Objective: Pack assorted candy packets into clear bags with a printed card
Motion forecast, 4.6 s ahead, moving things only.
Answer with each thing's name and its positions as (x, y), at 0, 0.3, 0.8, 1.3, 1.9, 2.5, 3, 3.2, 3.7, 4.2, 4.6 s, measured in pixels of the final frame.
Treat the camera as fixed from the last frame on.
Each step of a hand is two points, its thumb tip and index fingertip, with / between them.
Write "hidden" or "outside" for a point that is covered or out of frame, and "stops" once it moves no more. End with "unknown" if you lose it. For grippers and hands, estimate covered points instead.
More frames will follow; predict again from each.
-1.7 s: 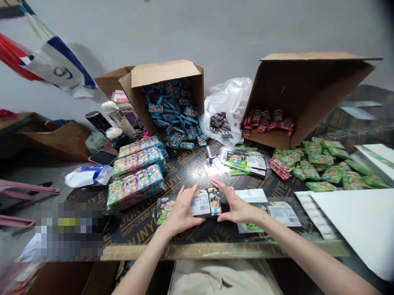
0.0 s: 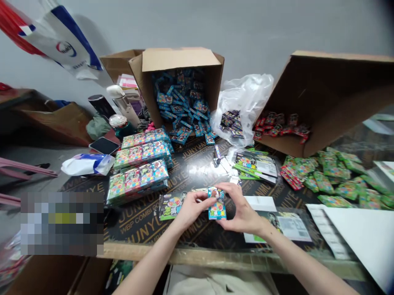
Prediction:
clear bag with printed card: (182, 205) (190, 206) (198, 207) (199, 205) (208, 204) (200, 205) (204, 203) (203, 205) (213, 201) (206, 204) (221, 216)
blue candy packet: (216, 205) (228, 196) hidden hidden hidden hidden hidden hidden hidden hidden hidden
red candy packet: (291, 178) (291, 178) (291, 178) (291, 178) (291, 173) (246, 174) (249, 184) (239, 194) hidden hidden hidden
green candy packet: hidden hidden hidden hidden hidden hidden hidden hidden hidden (292, 168) (256, 204)
left hand: (214, 202)/(212, 197) (202, 219)/(204, 186) (208, 219)/(204, 184) (209, 217)/(210, 183) (217, 212)/(214, 181) (245, 176)/(237, 170) (228, 212)/(222, 180) (213, 218)/(212, 183) (222, 214)/(215, 180) (218, 217)/(213, 185) (232, 237)/(218, 188)
right hand: (222, 217)/(218, 187) (229, 213)/(230, 187) (228, 212)/(230, 186) (234, 219)/(225, 190) (293, 179)/(298, 166) (263, 180)/(256, 168) (251, 197)/(258, 174) (245, 210)/(246, 186) (258, 201)/(260, 177) (288, 180)/(299, 155) (252, 224)/(253, 187)

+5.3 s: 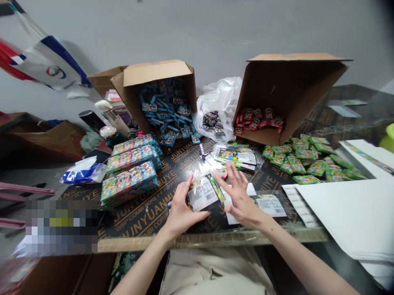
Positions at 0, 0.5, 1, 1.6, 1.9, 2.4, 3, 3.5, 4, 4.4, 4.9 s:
clear bag with printed card: (198, 197) (204, 205) (207, 205) (206, 206) (206, 206) (205, 206) (205, 207) (205, 208) (194, 199) (195, 198) (203, 200)
left hand: (209, 211)/(193, 174) (192, 183)/(195, 186) (201, 184)/(199, 185) (199, 189)/(199, 191) (198, 187)/(208, 185) (199, 185)/(207, 184) (200, 185)/(203, 185) (201, 186)/(199, 191) (190, 190)/(190, 176) (197, 217)/(208, 197) (199, 186)/(200, 173)
right hand: (225, 209)/(220, 173) (217, 174)/(217, 164) (214, 181)/(212, 179) (238, 177)/(236, 174) (239, 184)/(239, 185) (232, 185)/(231, 183) (230, 174)/(232, 177) (198, 182)/(204, 183) (239, 182)/(239, 179) (239, 187)/(239, 187) (241, 181)/(241, 184)

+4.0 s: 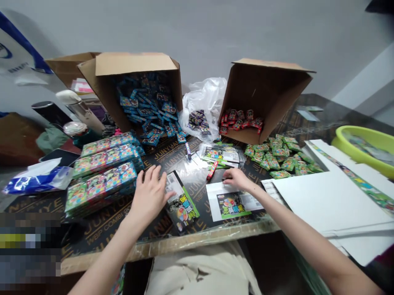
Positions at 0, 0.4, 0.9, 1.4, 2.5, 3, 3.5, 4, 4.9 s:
clear bag with printed card: (180, 201) (180, 200) (189, 201) (189, 215) (191, 216) (106, 172) (96, 179) stops
white sticker sheet: (220, 196) (220, 196) (220, 196) (220, 196) (220, 196) (221, 194) (211, 192) (217, 208) (204, 192)
left hand: (175, 192)/(176, 177) (183, 219)/(194, 198) (185, 187)/(186, 173) (189, 193)/(189, 190) (191, 201)/(184, 202) (110, 190)/(102, 174) (185, 188)/(187, 181) (216, 204)/(213, 196) (196, 198)/(195, 194)
right hand: (224, 180)/(224, 178) (223, 186)/(224, 185) (226, 179)/(226, 182) (196, 189)/(199, 179) (183, 194)/(190, 189) (230, 185)/(231, 177) (231, 190)/(230, 192) (239, 185)/(231, 177) (220, 193)/(229, 172)

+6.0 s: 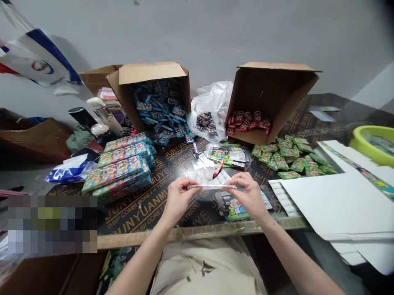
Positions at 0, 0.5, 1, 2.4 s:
white sticker sheet: (212, 188) (216, 203) (217, 204) (237, 190)
left hand: (202, 188)/(200, 187) (206, 194)/(201, 195) (205, 194)/(201, 195) (227, 185)/(225, 187)
right hand: (225, 187)/(226, 187) (226, 190)/(227, 190) (227, 191)/(228, 194) (245, 192)/(248, 190)

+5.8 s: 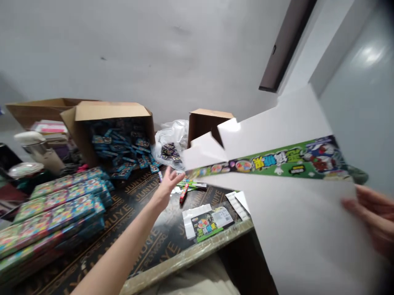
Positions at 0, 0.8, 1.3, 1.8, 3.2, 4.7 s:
white printed display box: hidden hidden (183, 172) (155, 239) (149, 284) (188, 226)

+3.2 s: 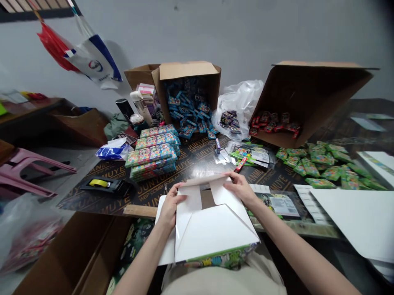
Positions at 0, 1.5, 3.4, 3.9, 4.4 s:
clear bag with printed card: (150, 153) (150, 153) (157, 157) hidden hidden
white printed display box: (209, 221) (279, 201) (220, 151) stops
stack of filled candy bags: (152, 166) (152, 166) (155, 164) (157, 172) (169, 167)
left hand: (185, 194)/(184, 184) (263, 270)/(292, 275) (142, 157)/(148, 162) (157, 187)/(138, 165) (165, 190)/(144, 165)
right hand: (224, 184)/(219, 173) (365, 156)/(319, 138) (171, 152)/(171, 152) (174, 180)/(160, 155) (176, 184)/(158, 160)

